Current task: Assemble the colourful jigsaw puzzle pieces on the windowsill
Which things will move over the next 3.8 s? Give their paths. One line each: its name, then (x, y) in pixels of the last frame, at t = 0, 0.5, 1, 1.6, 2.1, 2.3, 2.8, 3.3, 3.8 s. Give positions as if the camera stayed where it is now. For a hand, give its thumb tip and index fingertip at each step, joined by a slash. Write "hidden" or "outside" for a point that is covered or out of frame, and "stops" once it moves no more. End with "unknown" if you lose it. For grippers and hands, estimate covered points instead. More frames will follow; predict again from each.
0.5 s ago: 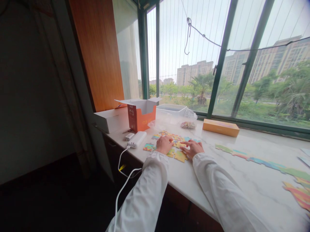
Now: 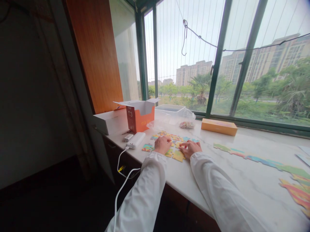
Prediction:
left hand: (171, 143)/(171, 141) (161, 135)/(163, 134) (152, 140)/(155, 139) (155, 140)/(160, 140) (153, 140)/(156, 136) (154, 140)/(157, 135) (154, 140)/(157, 135) (156, 143)/(162, 141) (156, 142)/(161, 138)

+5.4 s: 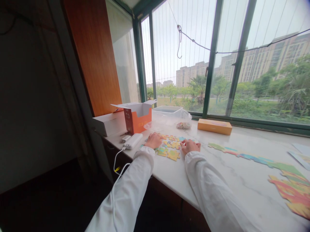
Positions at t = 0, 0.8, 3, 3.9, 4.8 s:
small red-orange jigsaw piece: (183, 144) (182, 142) hidden (206, 137) (184, 144)
left hand: (160, 139)/(163, 139) (160, 136)/(162, 134) (170, 142)/(172, 142) (167, 140)/(168, 140) (162, 160)/(159, 175)
right hand: (181, 143)/(181, 145) (181, 141)/(181, 143) (189, 147)/(186, 146) (205, 142)/(204, 137) (184, 145)/(181, 144)

